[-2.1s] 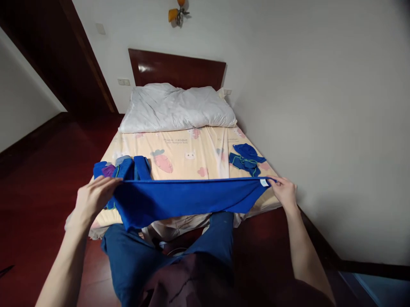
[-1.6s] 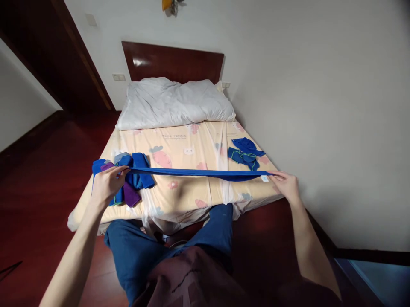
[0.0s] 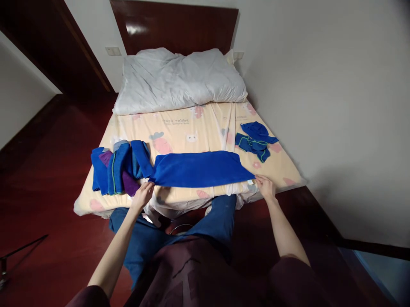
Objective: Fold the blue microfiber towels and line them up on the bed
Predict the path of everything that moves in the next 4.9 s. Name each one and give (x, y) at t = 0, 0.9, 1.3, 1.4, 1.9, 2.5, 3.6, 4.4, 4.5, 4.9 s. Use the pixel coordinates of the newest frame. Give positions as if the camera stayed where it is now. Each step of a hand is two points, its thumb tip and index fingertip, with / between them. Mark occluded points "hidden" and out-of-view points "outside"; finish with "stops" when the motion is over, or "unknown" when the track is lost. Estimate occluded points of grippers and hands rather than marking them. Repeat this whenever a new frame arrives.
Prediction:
left hand: (153, 186)/(156, 186) (147, 173)/(154, 171) (129, 180)/(137, 175) (135, 178)/(140, 174) (173, 169)/(170, 162) (165, 159)/(162, 154) (172, 162)/(167, 155) (173, 161)/(166, 155) (182, 167)/(178, 159) (196, 178)/(194, 168)
right hand: (257, 179)/(253, 177) (253, 190)/(250, 186) (253, 191)/(250, 186) (253, 191)/(251, 186) (218, 167)/(219, 161) (239, 154)/(239, 152) (220, 158)/(223, 152) (220, 156)/(224, 149) (208, 162)/(212, 154) (197, 174)/(198, 165)

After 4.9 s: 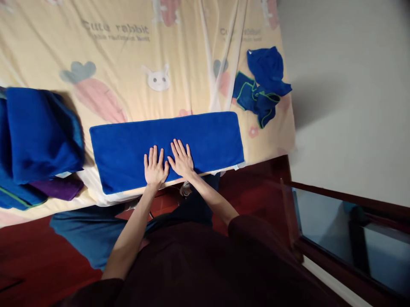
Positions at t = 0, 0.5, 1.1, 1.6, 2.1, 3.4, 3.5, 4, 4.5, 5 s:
left hand: (168, 162)/(163, 147) (116, 170)/(102, 157) (114, 172)/(101, 159) (118, 139)/(102, 127) (118, 148)/(104, 134) (91, 235)/(63, 239) stops
right hand: (168, 156)/(170, 141) (233, 151)/(238, 140) (230, 151)/(236, 140) (224, 120)/(229, 110) (219, 128)/(226, 116) (199, 195)/(202, 185) (198, 196)/(200, 186) (183, 195)/(180, 187) (182, 186)/(179, 182) (184, 174)/(180, 173)

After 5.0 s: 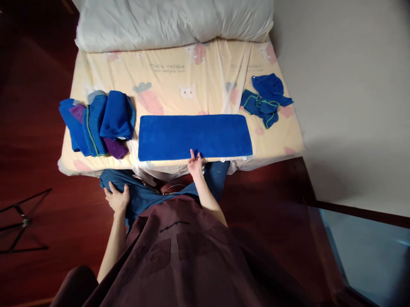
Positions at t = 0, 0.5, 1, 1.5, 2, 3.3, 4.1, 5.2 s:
blue microfiber towel with white tag: (195, 136) (195, 136) (195, 136) (196, 136) (196, 137) (194, 133) (189, 97) (160, 115)
left hand: (127, 184)/(109, 183) (127, 184)/(109, 183) (152, 158)/(154, 156) (194, 122)/(193, 119) (197, 121)/(195, 119) unknown
right hand: (199, 154)/(196, 151) (198, 154)/(196, 149) (198, 153)/(195, 150) (199, 152)/(195, 150) (199, 153)/(194, 150) (199, 155)/(195, 152) (242, 85)/(239, 108) (215, 69)/(228, 69)

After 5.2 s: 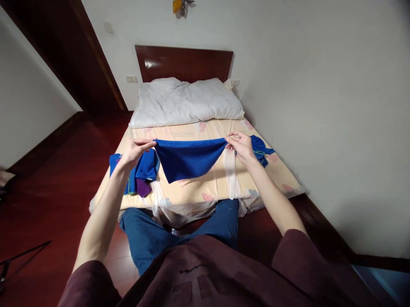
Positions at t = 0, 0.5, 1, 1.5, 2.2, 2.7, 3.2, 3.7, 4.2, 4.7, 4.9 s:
blue microfiber towel with white tag: (190, 158) (193, 169) (191, 147) (190, 175) (191, 179) (191, 181) (191, 182) (191, 183) (191, 183) (191, 182) (192, 177)
left hand: (158, 143)/(155, 142) (168, 147)/(163, 146) (163, 158)/(161, 158) (173, 193)/(172, 197) (170, 197)/(169, 199) (172, 193)/(168, 199) (174, 168)/(173, 172) (176, 161)/(175, 162) (175, 159)/(174, 160) (178, 159)/(176, 159) (176, 155)/(174, 154)
right hand: (224, 136)/(229, 136) (219, 140)/(225, 141) (218, 153)/(221, 152) (209, 190)/(212, 191) (213, 194)/(213, 196) (212, 192)/(212, 192) (205, 167)/(207, 168) (204, 162)/(206, 162) (206, 161)/(206, 160) (204, 160)/(206, 160) (206, 156)/(206, 156)

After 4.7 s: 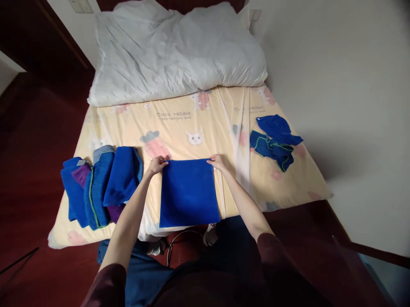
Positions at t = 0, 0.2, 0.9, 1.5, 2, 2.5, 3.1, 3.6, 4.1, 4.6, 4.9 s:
left hand: (168, 163)/(165, 162) (164, 157)/(161, 154) (176, 165)/(171, 156) (178, 182)/(175, 171) (181, 202)/(178, 188) (180, 216)/(176, 202) (166, 225)/(172, 213) (161, 221)/(169, 209) (161, 226)/(167, 218) (163, 226)/(168, 222) (164, 226)/(167, 222)
right hand: (205, 160)/(209, 160) (208, 154)/(208, 152) (199, 162)/(202, 153) (196, 179)/(198, 168) (195, 197)/(196, 185) (197, 212)/(198, 198) (216, 219)/(211, 210) (216, 211)/(208, 204) (223, 219)/(214, 213) (224, 220)/(215, 209) (224, 219)/(215, 209)

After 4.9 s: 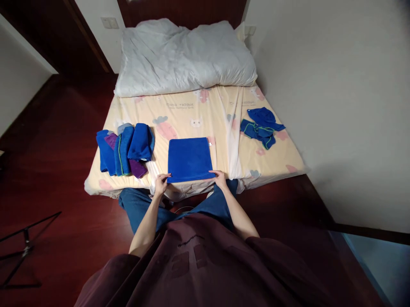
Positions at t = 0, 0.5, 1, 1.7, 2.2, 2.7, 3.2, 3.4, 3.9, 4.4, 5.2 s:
left hand: (169, 177)/(171, 177) (167, 175)/(168, 177) (168, 175)/(168, 175) (177, 181)/(177, 172) (176, 180)/(177, 170) (171, 181)/(177, 174) (168, 182)/(170, 179) (168, 181)/(170, 179) (167, 178)/(167, 180) (168, 178)/(164, 173) (170, 178)/(175, 170)
right hand: (216, 179)/(209, 171) (212, 171)/(211, 173) (212, 170)/(212, 172) (208, 175)/(207, 168) (209, 176)/(205, 168) (210, 177)/(204, 171) (214, 181)/(210, 175) (214, 180)/(210, 174) (213, 175)/(212, 177) (214, 175)/(216, 171) (209, 178)/(204, 171)

